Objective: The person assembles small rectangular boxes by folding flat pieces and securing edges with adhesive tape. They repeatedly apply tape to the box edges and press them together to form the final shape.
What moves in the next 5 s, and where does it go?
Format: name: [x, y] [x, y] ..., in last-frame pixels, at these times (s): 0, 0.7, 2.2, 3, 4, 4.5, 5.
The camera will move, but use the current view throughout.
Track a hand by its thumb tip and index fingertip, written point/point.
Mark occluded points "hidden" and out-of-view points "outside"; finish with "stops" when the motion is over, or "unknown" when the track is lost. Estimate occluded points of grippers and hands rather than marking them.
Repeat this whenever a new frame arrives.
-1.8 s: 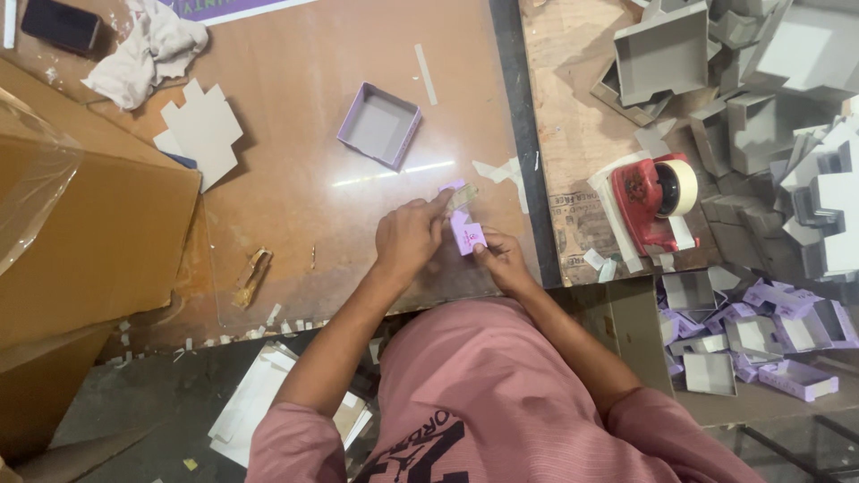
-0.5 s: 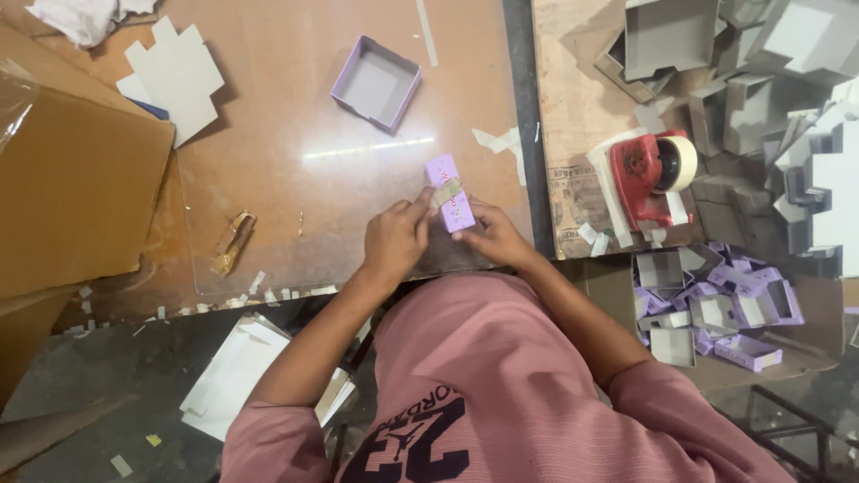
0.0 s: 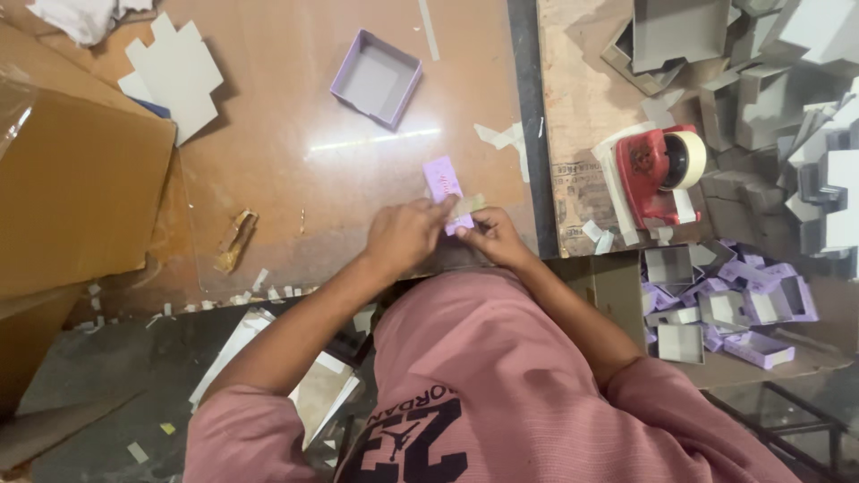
small purple cardboard box: [447, 190] [444, 186] [437, 177] [441, 176] [453, 180] [467, 190] [468, 187]
flat wooden creasing stick: [460, 209] [386, 139] [401, 188] [459, 176] [420, 195] [450, 194] [429, 187]
left hand: [432, 206]/[448, 183] [390, 158]/[391, 140] [402, 213]/[409, 183] [449, 194]/[462, 162] [411, 195]/[412, 186] [435, 210]/[451, 189] [411, 199]/[427, 178]
right hand: [458, 227]/[451, 218] [470, 210]/[457, 199] [438, 226]/[474, 163] [443, 222]/[488, 164] [465, 168]/[473, 135] [471, 164]/[480, 140] [462, 187]/[499, 138]

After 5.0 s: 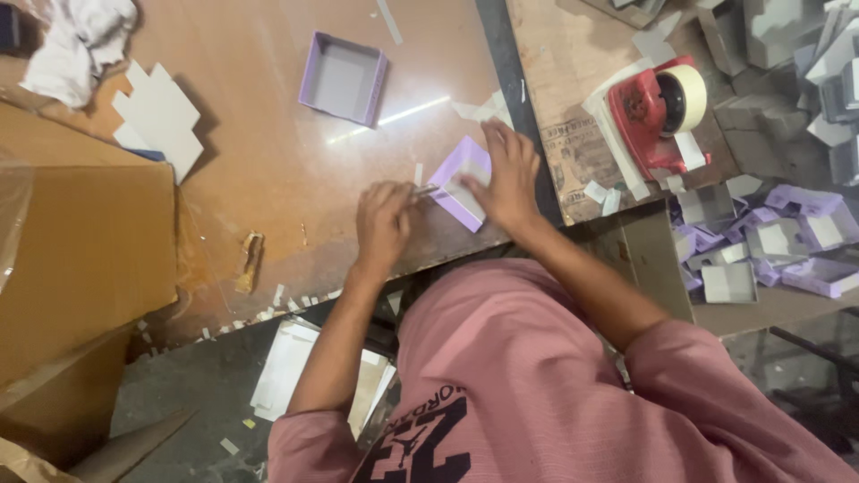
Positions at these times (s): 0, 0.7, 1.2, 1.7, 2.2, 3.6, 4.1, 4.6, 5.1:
small purple cardboard box: [460, 182] [468, 167] [460, 193] [489, 218] [466, 220] stops
flat wooden creasing stick: [420, 192] [400, 146] [410, 201] [401, 176] stops
left hand: [405, 209]/[416, 185] [438, 181]/[457, 168] [389, 214]/[400, 191] [449, 196]/[448, 175] [425, 194]/[423, 194] [444, 180]/[446, 182] [447, 192]/[449, 177] [449, 186]/[453, 186] [445, 190]/[452, 173]
right hand: [455, 184]/[482, 124] [455, 210]/[500, 142] [456, 216]/[481, 156] [536, 213]/[490, 193] [484, 182]/[484, 165] [469, 179]/[463, 176] [471, 181]/[465, 176] [467, 184]/[466, 184] [474, 188]/[469, 180]

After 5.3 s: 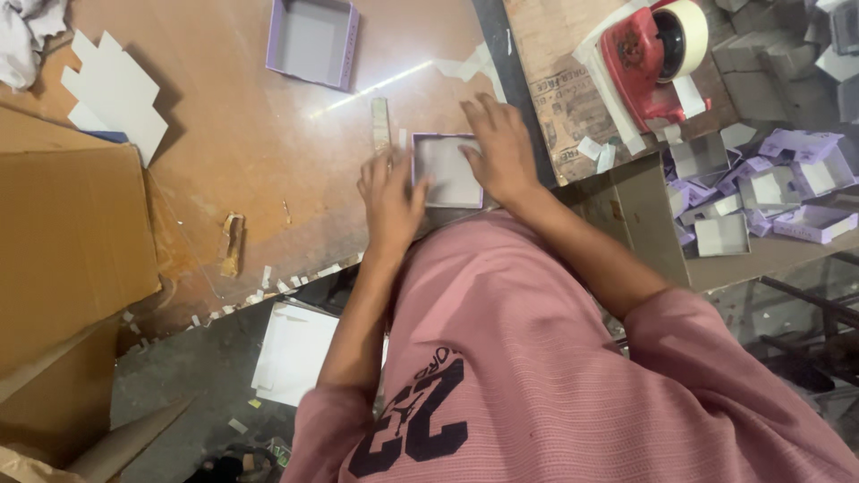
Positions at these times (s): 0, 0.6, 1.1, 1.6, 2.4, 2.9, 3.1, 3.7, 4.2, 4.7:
small purple cardboard box: [447, 170] [480, 167] [756, 198] hidden hidden hidden hidden hidden hidden hidden
small purple cardboard box: [311, 40] [311, 40] [311, 40] [311, 40] [399, 174] [398, 166] [399, 172] [391, 159] [385, 153] [384, 168]
flat wooden creasing stick: [381, 130] [381, 130] [379, 129] [365, 160] [355, 152] [411, 190] [382, 175] [362, 174] [408, 175] [336, 165]
left hand: [428, 182]/[415, 152] [429, 208]/[427, 185] [390, 161]/[351, 130] [382, 192]/[375, 183] [355, 182]/[353, 134] [403, 216]/[409, 173] [382, 204]/[383, 162] [357, 200]/[351, 168] [391, 203]/[393, 163] [352, 198]/[347, 157]
right hand: [465, 149]/[461, 114] [508, 215]/[512, 205] [749, 247]/[760, 235] [400, 156]/[392, 130] [395, 179]/[390, 166] [425, 209]/[412, 182] [426, 207]/[410, 186] [423, 196]/[412, 183] [417, 180]/[403, 179] [414, 182]/[402, 185]

